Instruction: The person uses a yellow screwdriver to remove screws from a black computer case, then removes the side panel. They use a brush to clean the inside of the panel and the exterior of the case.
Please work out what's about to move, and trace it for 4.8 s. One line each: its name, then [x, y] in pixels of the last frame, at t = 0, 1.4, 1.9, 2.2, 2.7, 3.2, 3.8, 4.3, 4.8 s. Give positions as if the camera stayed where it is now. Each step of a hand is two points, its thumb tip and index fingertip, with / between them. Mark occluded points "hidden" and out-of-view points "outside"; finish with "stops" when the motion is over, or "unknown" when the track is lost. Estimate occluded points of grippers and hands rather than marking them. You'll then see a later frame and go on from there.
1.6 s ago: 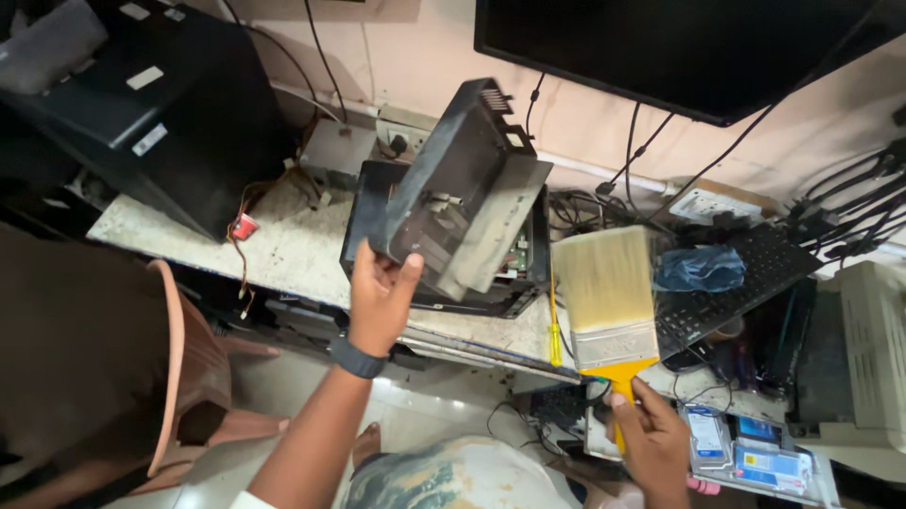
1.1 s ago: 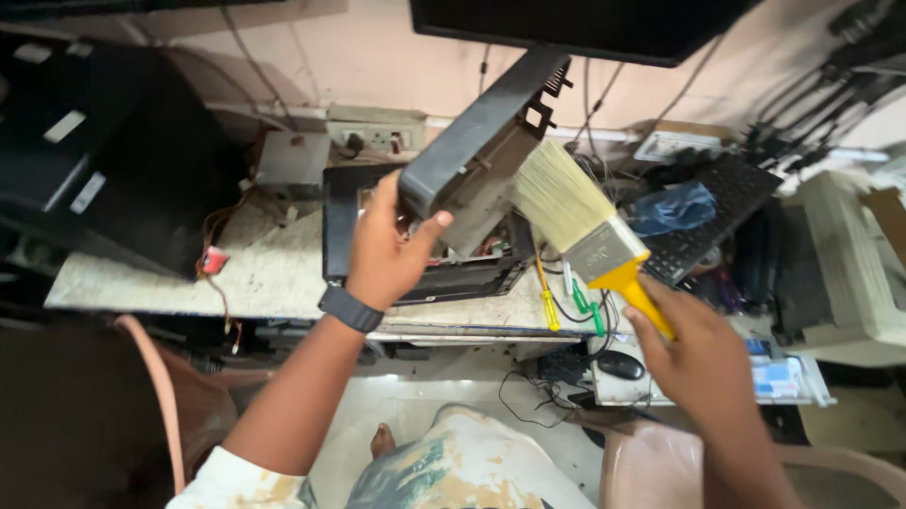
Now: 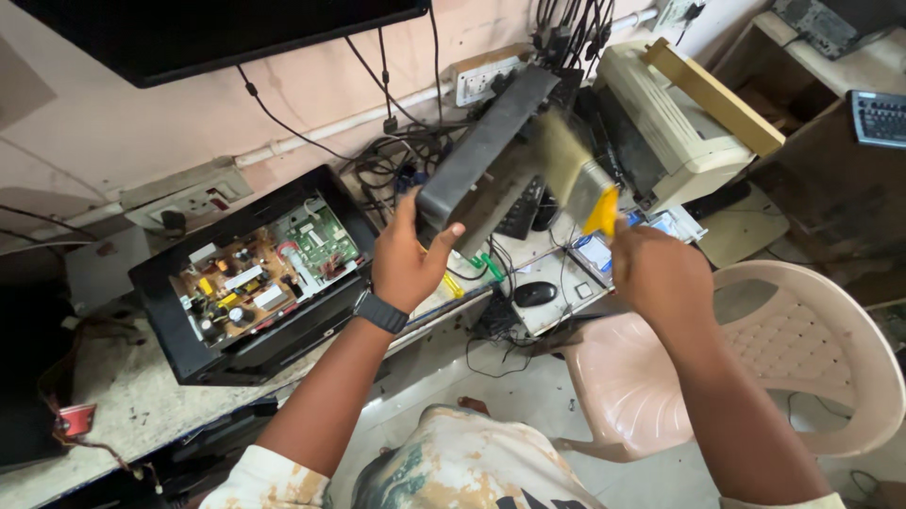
black plastic side panel: [486, 158] [478, 180] [481, 183] [482, 182] [454, 199] [464, 182] [481, 175] [471, 189] [477, 211]
wide paintbrush with yellow handle: [586, 191] [516, 261] [550, 214] [551, 210] [642, 203] [503, 294] [527, 247] [613, 179] [595, 209]
left hand: [461, 227]/[423, 187] [453, 244]/[423, 210] [455, 247]/[425, 210] [458, 242]/[428, 210] [426, 246]/[406, 221] [434, 245]/[411, 217] [441, 255]/[415, 220] [439, 256]/[411, 225] [444, 268]/[419, 238]
right hand: [605, 252]/[607, 248] [575, 283]/[571, 271] [570, 266]/[567, 257] [572, 257]/[575, 259] [648, 255]/[658, 240] [561, 316]/[558, 295] [569, 289]/[562, 272] [627, 231]/[635, 227] [616, 257]/[619, 244]

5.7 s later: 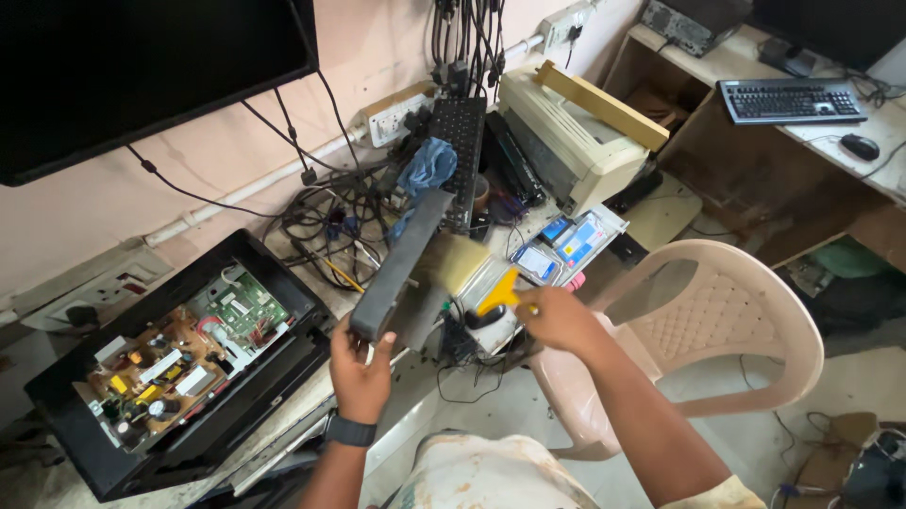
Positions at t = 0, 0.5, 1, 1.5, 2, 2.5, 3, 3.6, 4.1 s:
black plastic side panel: [405, 271] [387, 247] [383, 253] [387, 245] [392, 251] [397, 257] [381, 266] [398, 263] [397, 273]
wide paintbrush with yellow handle: [484, 283] [450, 323] [435, 308] [449, 305] [472, 281] [463, 299] [468, 280] [440, 320] [508, 253]
left hand: [390, 334]/[357, 311] [374, 317]/[347, 302] [352, 324]/[338, 310] [371, 323]/[340, 303] [376, 325]/[343, 302] [375, 325]/[344, 301] [361, 325]/[338, 305] stops
right hand: [516, 313]/[512, 299] [494, 343]/[488, 322] [487, 335]/[477, 309] [510, 321]/[503, 301] [524, 320]/[516, 315] [526, 311]/[516, 308] [518, 312]/[506, 295] [497, 346]/[482, 327] [547, 308]/[548, 290]

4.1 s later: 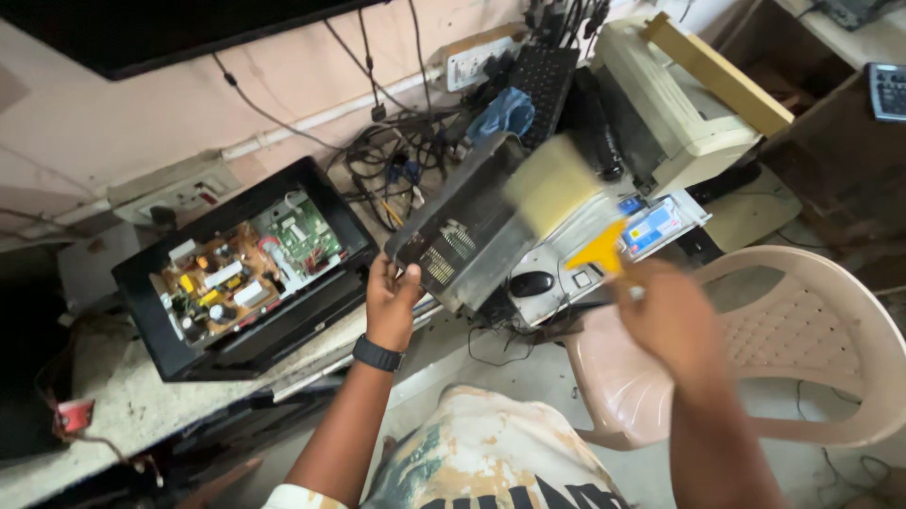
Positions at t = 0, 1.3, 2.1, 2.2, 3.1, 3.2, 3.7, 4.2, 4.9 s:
black plastic side panel: [463, 226] [457, 237] [446, 277] [424, 307] [245, 414] [230, 427] [210, 452] [236, 452] [316, 382]
wide paintbrush with yellow handle: [583, 226] [630, 217] [533, 199] [500, 210] [447, 296] [458, 303] [408, 383] [430, 334] [445, 362]
left hand: [414, 271]/[404, 250] [421, 283]/[399, 261] [334, 393]/[385, 318] [311, 394]/[390, 318] [291, 507]/[159, 415] [287, 502]/[128, 435] [271, 507]/[118, 464] outside/[143, 464] [269, 432]/[322, 356]
right hand: [614, 290]/[618, 273] [654, 271]/[659, 257] [509, 292]/[495, 240] [490, 305]/[466, 255] [451, 347]/[451, 355] [462, 354]/[463, 367] [448, 430]/[464, 396] [471, 387]/[476, 354] [491, 418]/[489, 373]

